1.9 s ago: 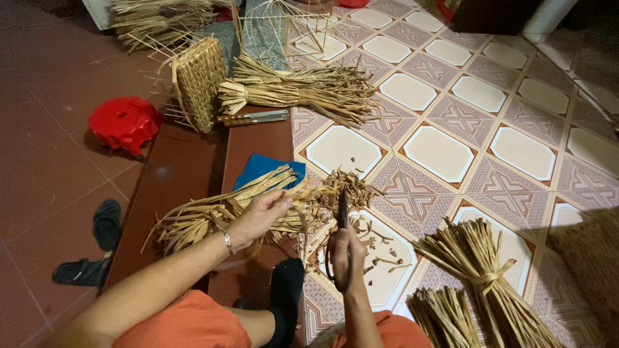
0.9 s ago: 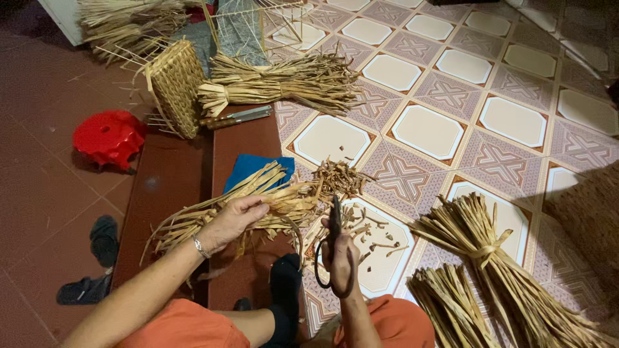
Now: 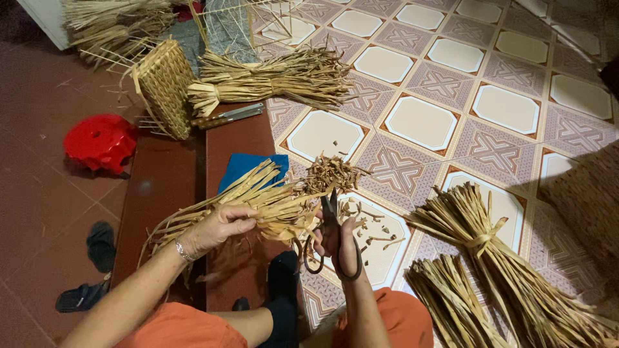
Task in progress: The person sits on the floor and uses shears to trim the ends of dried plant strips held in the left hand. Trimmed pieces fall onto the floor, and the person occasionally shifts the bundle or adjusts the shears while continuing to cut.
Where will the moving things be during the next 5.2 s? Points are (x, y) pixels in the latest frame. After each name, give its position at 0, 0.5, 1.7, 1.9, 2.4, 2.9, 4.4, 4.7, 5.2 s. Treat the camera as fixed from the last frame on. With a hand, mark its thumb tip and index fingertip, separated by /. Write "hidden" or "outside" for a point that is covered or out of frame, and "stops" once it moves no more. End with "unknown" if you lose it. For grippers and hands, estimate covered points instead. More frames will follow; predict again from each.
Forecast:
black metal shears: (331, 230) (337, 228) (333, 238) (335, 232) (319, 268) (300, 250) (328, 267) stops
small handful of dried strips: (266, 217) (265, 220) (260, 215) (257, 206) (227, 178) (231, 184) (345, 204) (500, 265) outside
left hand: (253, 223)/(263, 218) (250, 227)/(260, 224) (246, 220)/(257, 218) (242, 212)/(252, 213) (222, 177)/(226, 180) (225, 186)/(232, 184) (292, 223)/(285, 182) (260, 229)/(260, 203) (236, 235)/(238, 210)
right hand: (354, 218)/(315, 213) (348, 222)/(325, 215) (325, 236)/(322, 219) (340, 221)/(322, 225) (339, 251)/(305, 254) (321, 232)/(288, 239) (337, 207)/(336, 206) (518, 270)/(516, 265) outside

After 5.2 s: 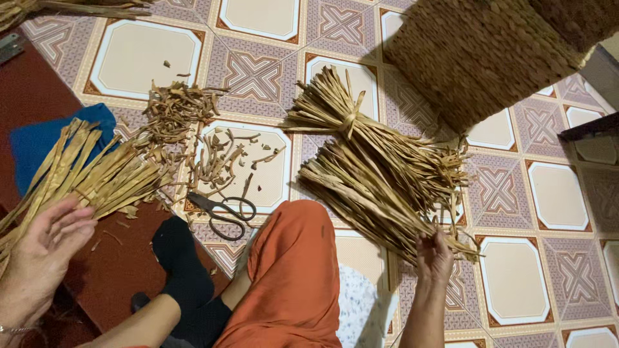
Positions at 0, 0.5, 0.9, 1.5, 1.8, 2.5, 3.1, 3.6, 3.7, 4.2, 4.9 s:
black metal shears: (221, 212) (221, 212) (221, 212) (221, 212) (221, 212) (221, 212) (221, 212) (221, 212) (221, 212) (221, 212) (237, 210)
untied bundle of dried stalks: (372, 208) (372, 208) (374, 208) (369, 206) (364, 207) (313, 181) (366, 165) (357, 167) (356, 166) (310, 166) (310, 166)
left hand: (90, 232)/(75, 201) (86, 234)/(76, 210) (81, 238)/(66, 213) (78, 247)/(71, 223) (82, 260)/(75, 239) (77, 284)/(64, 270) (85, 290)/(71, 268) (101, 286)/(92, 265) (107, 281)/(100, 259) (131, 253)/(128, 237) (142, 198)/(134, 188)
right hand: (440, 232)/(437, 231) (404, 241)/(410, 251) (337, 224)/(366, 174) (346, 205)/(348, 178) (342, 201)/(343, 178) (284, 186)/(282, 163) (348, 152)/(346, 135) (327, 165)/(332, 143) (320, 172)/(336, 140) (243, 181)/(247, 169) (250, 216)/(252, 197)

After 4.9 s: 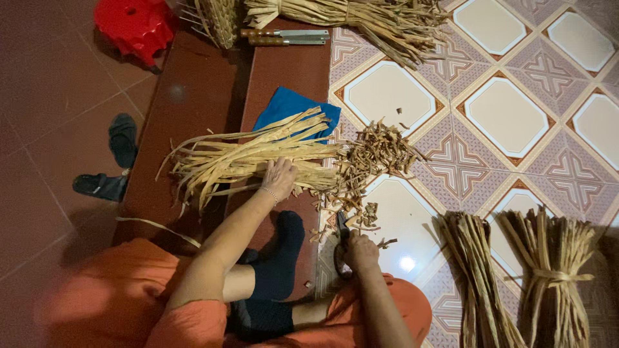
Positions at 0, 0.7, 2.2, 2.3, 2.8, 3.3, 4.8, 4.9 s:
black metal shears: (343, 242) (370, 207) (362, 232) (362, 232) (358, 231) (363, 231) (368, 233) (375, 233)
bunch of flat dried strips: (290, 176) (318, 151) (322, 200) (320, 197) stops
left hand: (296, 177)/(298, 166) (327, 156)/(321, 145) (327, 213)/(325, 203) (327, 211)/(325, 201) (327, 216)/(327, 203) (326, 203)/(325, 194) (330, 214)/(327, 200) (329, 211)/(325, 195)
right hand: (341, 249)/(355, 237) (385, 197)/(363, 189) (355, 222)/(349, 205) (353, 224)/(354, 202) (352, 220)/(352, 202) (361, 222)/(352, 201) (368, 222)/(355, 207) (377, 225)/(360, 208)

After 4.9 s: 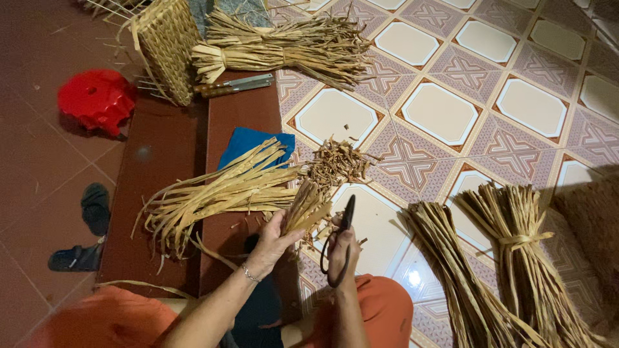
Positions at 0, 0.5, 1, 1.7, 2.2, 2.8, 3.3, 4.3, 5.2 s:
black metal shears: (341, 236) (328, 238) (320, 240) (335, 237) (328, 241) (328, 239) (335, 237) (322, 241) (318, 241)
left hand: (303, 231)/(298, 217) (292, 219)/(298, 220) (290, 219)/(293, 223) (297, 225)/(296, 229) (299, 229)/(297, 227) (304, 232)/(302, 225) (298, 233)/(293, 226) stops
right hand: (349, 232)/(333, 221) (325, 234)/(323, 219) (322, 233)/(309, 229) (342, 230)/(326, 226) (329, 232)/(322, 218) (340, 234)/(318, 230) (351, 228)/(325, 220) (321, 233)/(317, 219) (322, 235)/(311, 218)

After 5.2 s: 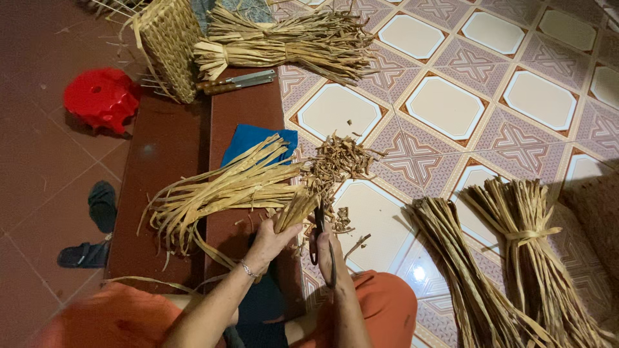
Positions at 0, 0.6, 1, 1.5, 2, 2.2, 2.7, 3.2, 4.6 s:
black metal shears: (321, 238) (345, 234) (339, 236) (337, 238) (335, 235) (338, 233) (340, 233) (340, 232) (318, 240)
bunch of flat dried strips: (288, 217) (249, 202) (235, 192) (244, 198) (275, 219) (275, 225) (267, 227) (269, 230) (275, 222)
left hand: (299, 228)/(297, 226) (262, 204)/(257, 217) (244, 196)/(239, 187) (251, 195)/(250, 192) (277, 228)/(269, 236) (275, 237)/(271, 235) (266, 237)/(269, 230) (265, 239)/(267, 234) (282, 229)/(273, 242)
right hand: (325, 232)/(315, 215) (359, 221)/(338, 220) (345, 223)/(328, 226) (341, 226)/(328, 229) (341, 225)/(324, 228) (347, 224)/(332, 216) (341, 222)/(335, 216) (341, 223)/(334, 214) (314, 232)/(320, 213)

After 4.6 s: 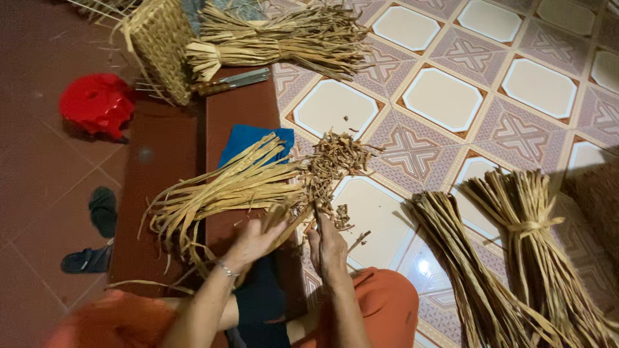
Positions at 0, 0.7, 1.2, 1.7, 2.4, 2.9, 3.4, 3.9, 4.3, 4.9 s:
black metal shears: (318, 238) (312, 240) (312, 237) (337, 237) (321, 245) (327, 236) (322, 239) (321, 237) (331, 236) (330, 239)
bunch of flat dried strips: (275, 221) (283, 219) (283, 222) (228, 179) (252, 164) (289, 199) (288, 211) (286, 213) (285, 217) (289, 224)
left hand: (282, 228)/(273, 242) (297, 224)/(295, 232) (297, 230)/(293, 239) (247, 178)/(234, 172) (261, 161)/(255, 156) (302, 212)/(299, 211) (300, 221)/(298, 222) (297, 221)/(297, 221) (300, 225)/(298, 228) (303, 233)/(300, 233)
right hand: (314, 231)/(319, 211) (310, 231)/(305, 227) (312, 232)/(304, 234) (347, 224)/(328, 226) (323, 236)/(313, 239) (327, 228)/(316, 229) (327, 232)/(316, 230) (324, 232)/(312, 230) (338, 228)/(318, 225) (328, 231)/(328, 215)

